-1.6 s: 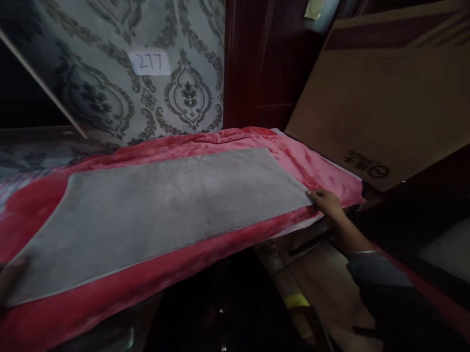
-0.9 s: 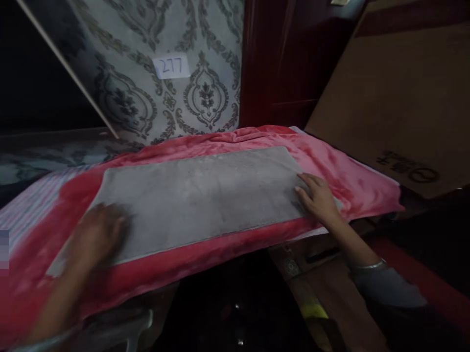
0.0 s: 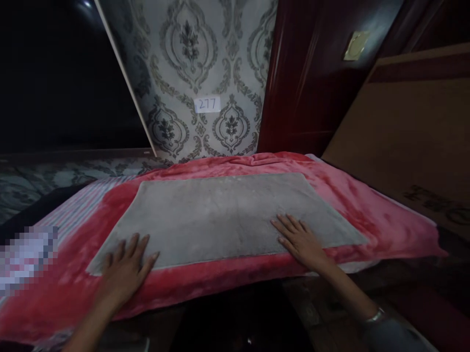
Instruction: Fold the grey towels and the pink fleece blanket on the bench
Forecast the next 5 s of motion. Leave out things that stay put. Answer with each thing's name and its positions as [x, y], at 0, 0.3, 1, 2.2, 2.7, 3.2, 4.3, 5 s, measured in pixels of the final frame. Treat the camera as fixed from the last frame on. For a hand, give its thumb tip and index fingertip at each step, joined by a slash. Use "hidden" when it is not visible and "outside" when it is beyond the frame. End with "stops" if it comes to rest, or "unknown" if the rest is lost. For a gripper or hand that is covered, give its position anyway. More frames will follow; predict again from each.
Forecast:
left hand: [153, 253]/[147, 238] [192, 229]/[193, 217] [257, 223]/[261, 207] [226, 206]/[219, 196] [164, 198]/[161, 190] [153, 195]/[149, 190] [149, 271]/[152, 248] [121, 271]/[134, 263]
right hand: [278, 238]/[270, 222] [276, 236]/[268, 222] [299, 192]/[290, 188] unknown

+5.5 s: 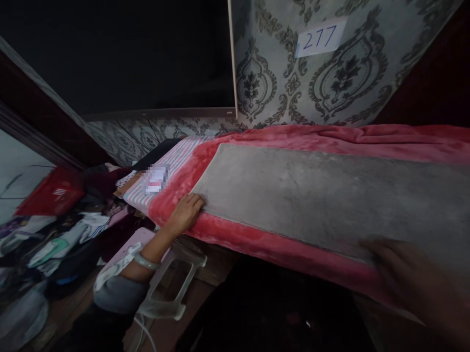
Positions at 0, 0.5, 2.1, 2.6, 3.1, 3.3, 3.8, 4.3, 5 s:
right hand: [377, 260]/[362, 246] [382, 263]/[369, 252] outside unknown

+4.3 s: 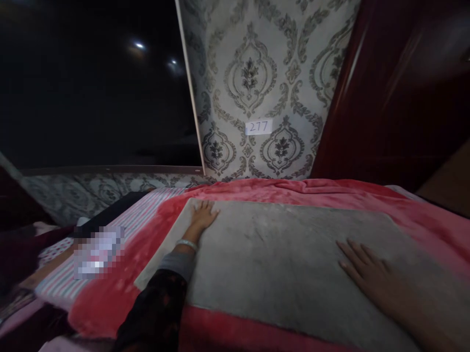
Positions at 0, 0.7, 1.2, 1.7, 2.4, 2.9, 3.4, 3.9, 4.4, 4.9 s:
grey towel: [283, 256] [283, 256] [283, 256] [283, 256] [283, 256] [283, 256] [301, 261] [317, 266] [327, 258] [323, 262]
left hand: [220, 211]/[215, 203] [269, 225]/[269, 210] [218, 206]/[215, 199] unknown
right hand: [341, 265]/[336, 244] [281, 218]/[280, 207] [343, 219]/[340, 210] [347, 212]/[347, 206] [293, 215]/[291, 206] unknown

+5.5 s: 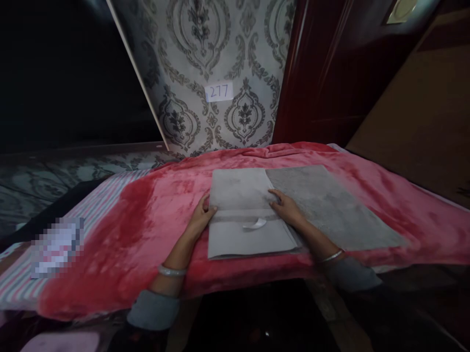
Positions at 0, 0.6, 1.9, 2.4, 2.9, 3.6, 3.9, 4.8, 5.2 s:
grey towel: [279, 207] [277, 209] [272, 208] [272, 208] [272, 208] [277, 206] [276, 209] [237, 217] [234, 215]
left hand: [221, 206]/[211, 194] [221, 208]/[210, 191] [218, 185]/[213, 180] [216, 177]/[212, 172] [218, 179]/[211, 176] [220, 191]/[221, 194] [217, 176]/[219, 177] [194, 186]/[189, 179] [230, 186]/[228, 177]
right hand: [271, 203]/[268, 191] [265, 185]/[261, 177] [238, 192]/[236, 182] [250, 183]/[253, 175] [253, 184]/[253, 176] [250, 245]/[231, 218] [253, 247]/[234, 223] [199, 266]/[196, 238] [237, 264]/[228, 240]

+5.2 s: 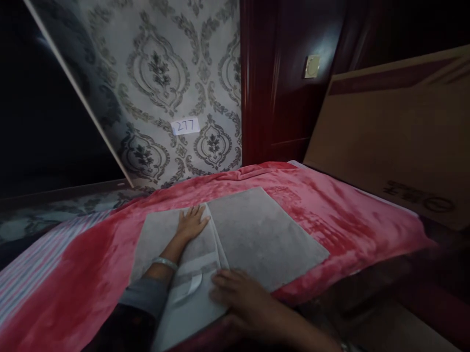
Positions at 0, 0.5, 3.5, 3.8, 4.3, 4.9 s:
left hand: [207, 217]/[205, 207] [208, 220]/[209, 211] [183, 282]/[174, 249] [192, 256]/[194, 238] [206, 220]/[203, 211] [223, 220]/[223, 207]
right hand: [221, 320]/[208, 288] [288, 220]/[283, 215] [260, 329]/[243, 332] [204, 296]/[195, 266] [200, 308]/[189, 275] [198, 312]/[188, 276]

